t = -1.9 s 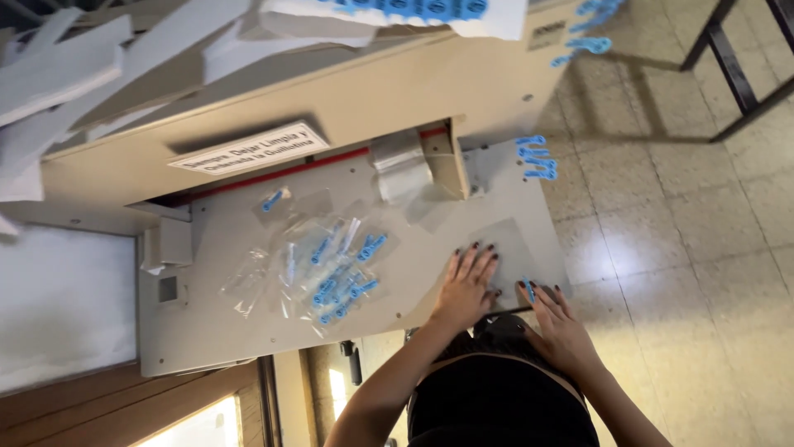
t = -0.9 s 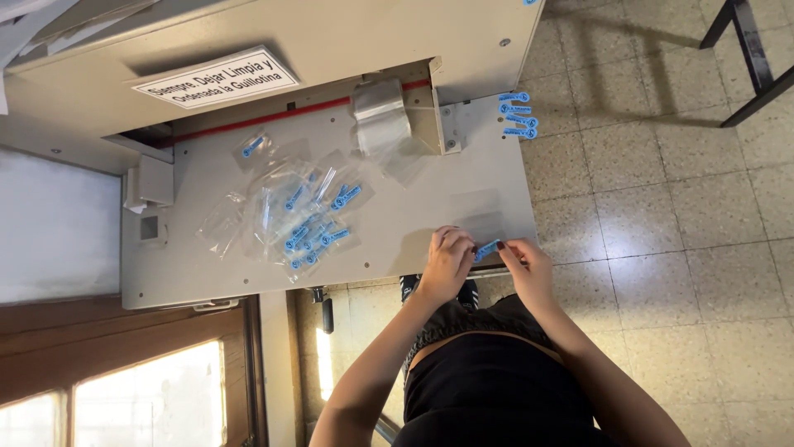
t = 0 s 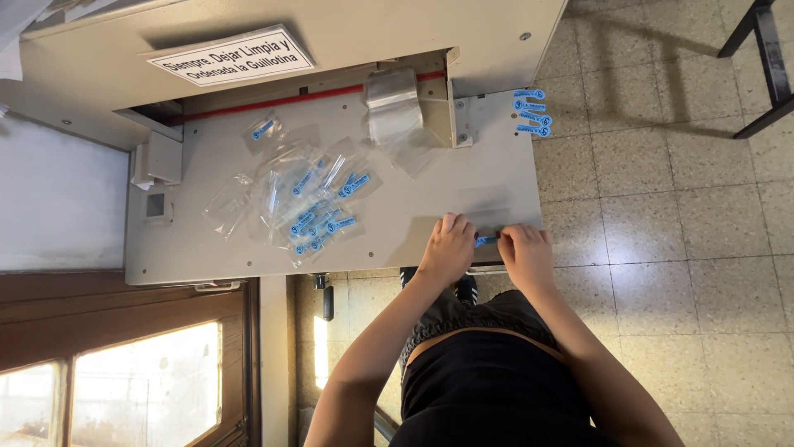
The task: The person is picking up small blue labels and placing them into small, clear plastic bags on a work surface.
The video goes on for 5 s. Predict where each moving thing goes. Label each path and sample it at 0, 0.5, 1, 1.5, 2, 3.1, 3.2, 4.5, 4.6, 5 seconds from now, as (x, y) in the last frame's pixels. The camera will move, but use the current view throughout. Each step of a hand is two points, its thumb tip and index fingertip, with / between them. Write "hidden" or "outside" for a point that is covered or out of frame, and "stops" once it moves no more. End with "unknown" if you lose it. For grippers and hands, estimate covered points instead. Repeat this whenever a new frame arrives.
small blue label: (533, 130) (533, 130) (533, 130) (533, 130) (533, 130) (395, 135) (400, 144) (476, 251) (471, 243) (456, 238)
small clear plastic bag: (412, 153) (412, 153) (412, 153) (412, 153) (412, 153) (391, 150) (395, 157) (459, 212) stops
left hand: (470, 242)/(466, 241) (471, 241)/(468, 236) (473, 240)/(469, 232) (477, 240)/(463, 234) (480, 264)/(488, 241) (302, 209)/(294, 190) (295, 202)/(287, 182) (470, 244)/(473, 238) (460, 236)/(461, 229) (441, 242)/(441, 239)
right hand: (499, 235)/(501, 237) (501, 235)/(503, 244) (502, 235)/(503, 245) (506, 232)/(510, 243) (552, 173)/(560, 176) (388, 186)/(391, 145) (394, 198)/(397, 156) (480, 224)/(487, 233) (484, 222)/(491, 232) (470, 240)/(473, 244)

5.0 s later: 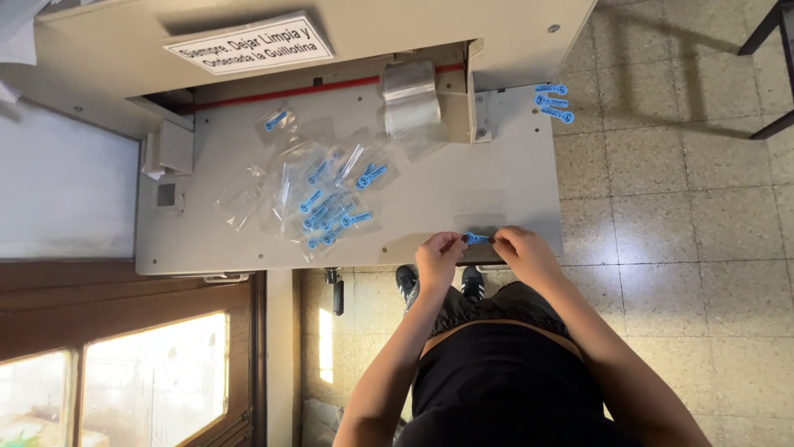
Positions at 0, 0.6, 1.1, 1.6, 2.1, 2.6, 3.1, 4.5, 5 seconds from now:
small blue label: (558, 114) (558, 114) (558, 114) (558, 114) (558, 114) (558, 114) (558, 114) (573, 102) (572, 261)
left hand: (462, 243)/(461, 239) (464, 242)/(463, 240) (464, 244)/(465, 243) (465, 244)/(463, 244) (462, 245)/(463, 246) (463, 244)/(463, 245) (461, 249)/(459, 242) (321, 218)/(323, 200) (412, 145)/(419, 131)
right hand: (493, 241)/(494, 245) (493, 238)/(496, 246) (492, 238)/(498, 248) (491, 239)/(501, 249) (490, 238)/(502, 248) (488, 239)/(499, 248) (502, 241)/(512, 244) (575, 111)/(582, 119) (559, 271)/(572, 273)

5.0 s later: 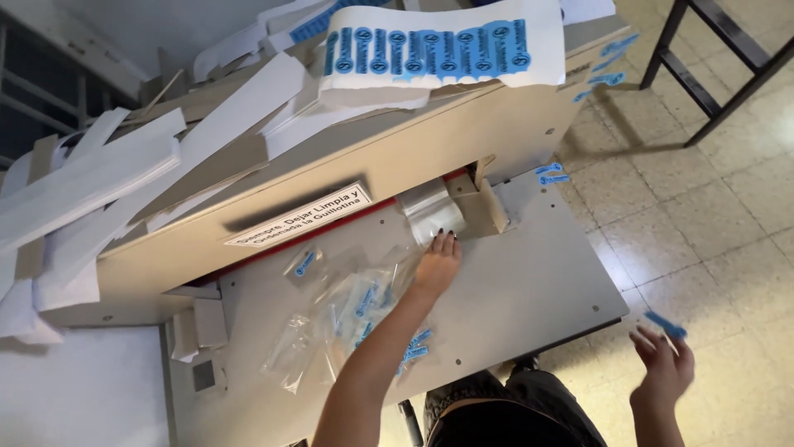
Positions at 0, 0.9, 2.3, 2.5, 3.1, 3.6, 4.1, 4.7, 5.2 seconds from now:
small blue label: (666, 324) (659, 258) (575, 300) (615, 257) (656, 263) (712, 263) (731, 252) (709, 270) (749, 249)
small clear plastic bag: (435, 227) (547, 281) (608, 332) (617, 326) (666, 323) (687, 328) (703, 326) (649, 325) (655, 325)
left hand: (453, 253)/(456, 239) (528, 284)/(536, 283) (600, 340)/(574, 322) (590, 323)/(588, 315) (657, 335)/(640, 309) (663, 324)/(668, 320) (676, 326)/(683, 318) (602, 323)/(601, 324) (613, 336)/(593, 319)
right hand: (656, 336)/(668, 334) (631, 308)/(631, 267) (610, 323)/(568, 285) (624, 316)/(601, 253) (655, 305)/(645, 267) (689, 320)/(682, 259) (707, 298)/(704, 244) (695, 330)/(686, 268) (713, 305)/(708, 249)

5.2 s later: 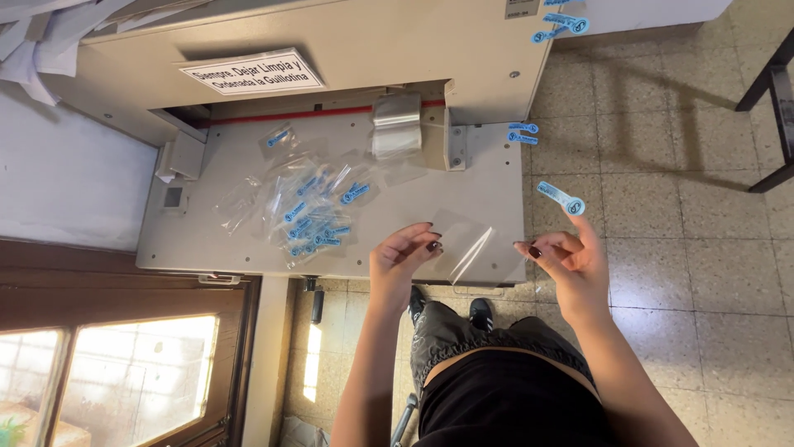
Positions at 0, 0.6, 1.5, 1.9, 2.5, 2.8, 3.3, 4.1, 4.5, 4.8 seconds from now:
small blue label: (562, 197) (568, 187) (520, 165) (528, 152) (538, 147) (525, 218) (494, 233) (485, 261) (469, 272) (463, 254)
small clear plastic bag: (476, 251) (480, 259) (446, 204) (453, 218) (456, 189) (456, 209) (476, 217) (473, 231) (460, 235) (460, 235)
left hand: (434, 245)/(429, 228) (445, 243)/(447, 237) (409, 227)/(408, 214) (422, 241)/(421, 236) (414, 210)/(416, 204) (425, 198)/(438, 192) (456, 220)/(473, 200) (449, 258)/(460, 225) (468, 272)/(473, 269) (449, 253)/(446, 244)
right hand: (532, 252)/(562, 207) (522, 243)/(577, 199) (485, 203)/(521, 174) (480, 184)/(532, 162) (493, 174)/(538, 158) (499, 237)/(529, 229) (475, 263)/(488, 237) (495, 270)/(490, 269) (492, 254)/(469, 280) (472, 256)/(472, 263)

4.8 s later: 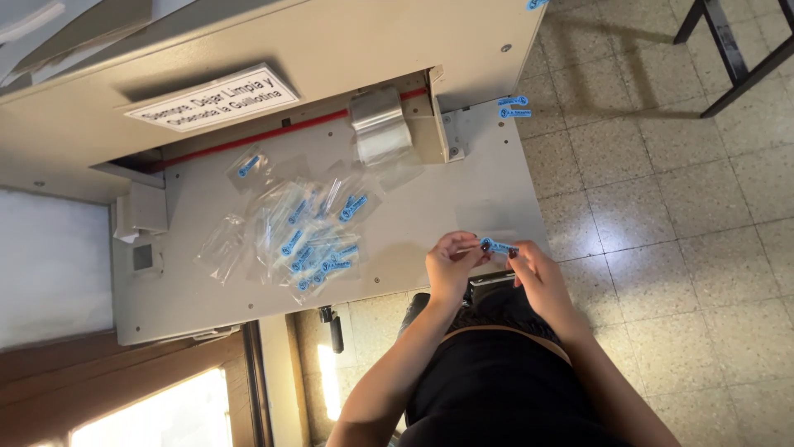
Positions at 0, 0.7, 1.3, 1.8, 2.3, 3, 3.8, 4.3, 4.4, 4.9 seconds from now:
small blue label: (515, 113) (515, 113) (515, 113) (515, 113) (515, 113) (515, 113) (515, 113) (532, 105) (520, 109) (413, 183)
small clear plastic bag: (486, 226) (486, 226) (486, 226) (483, 231) (482, 231) (484, 231) (465, 259) (303, 226) (313, 226) hidden
small clear plastic bag: hidden (400, 172) (400, 172) (400, 172) (400, 172) (400, 172) (400, 172) (400, 172) (400, 172) (422, 205)
left hand: (483, 250)/(477, 240) (479, 252)/(472, 241) (478, 252)/(474, 240) (473, 258)/(467, 254) (473, 258)/(467, 255) (474, 255)/(466, 252) (453, 272)/(460, 266) (313, 247)/(313, 240) (327, 246)/(320, 235) (352, 247)/(340, 220)
right hand: (513, 248)/(509, 254) (508, 232)/(501, 234) (507, 246)/(503, 234) (504, 252)/(501, 240) (503, 250)/(501, 240) (503, 250)/(504, 239) (529, 135)/(534, 143) (542, 108)/(545, 110) (525, 122)/(526, 126) (423, 233)/(415, 198)

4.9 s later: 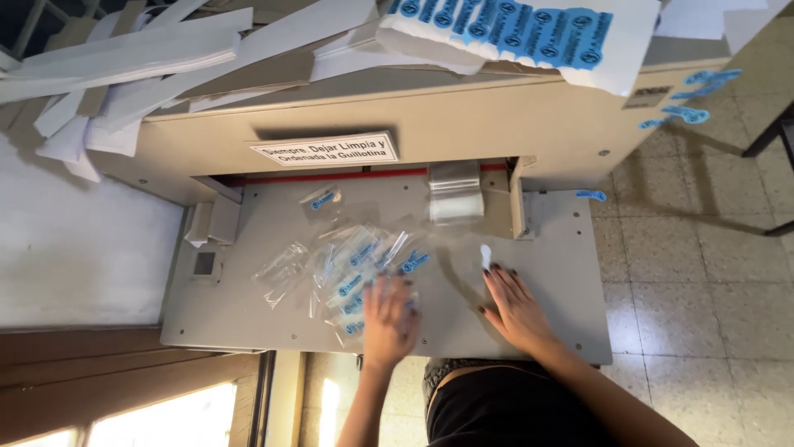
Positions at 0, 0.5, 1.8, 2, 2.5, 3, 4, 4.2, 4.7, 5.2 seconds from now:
small blue label: (485, 256) (562, 324) (535, 333) (535, 332) (534, 331) (531, 331) (533, 330) (534, 330) hidden hidden
small clear plastic bag: (478, 271) (530, 297) (527, 298) (527, 297) (525, 298) (525, 300) (525, 301) (524, 300) (523, 300) (407, 294)
left hand: (417, 307)/(412, 279) (525, 345)/(529, 305) (525, 336)/(517, 342) (524, 335)/(518, 340) (521, 335)/(515, 338) (530, 337)/(519, 337) (531, 335)/(520, 340) (531, 336)/(519, 335) (536, 361)/(542, 326) (429, 319)/(432, 308)
right hand: (483, 306)/(485, 271) (552, 372)/(559, 341) (548, 338)/(550, 337) (550, 337)/(552, 341) (547, 336)/(554, 343) (547, 335)/(553, 344) (543, 334)/(553, 343) (544, 334)/(557, 342) (555, 336)/(572, 345) (611, 205)/(602, 218)

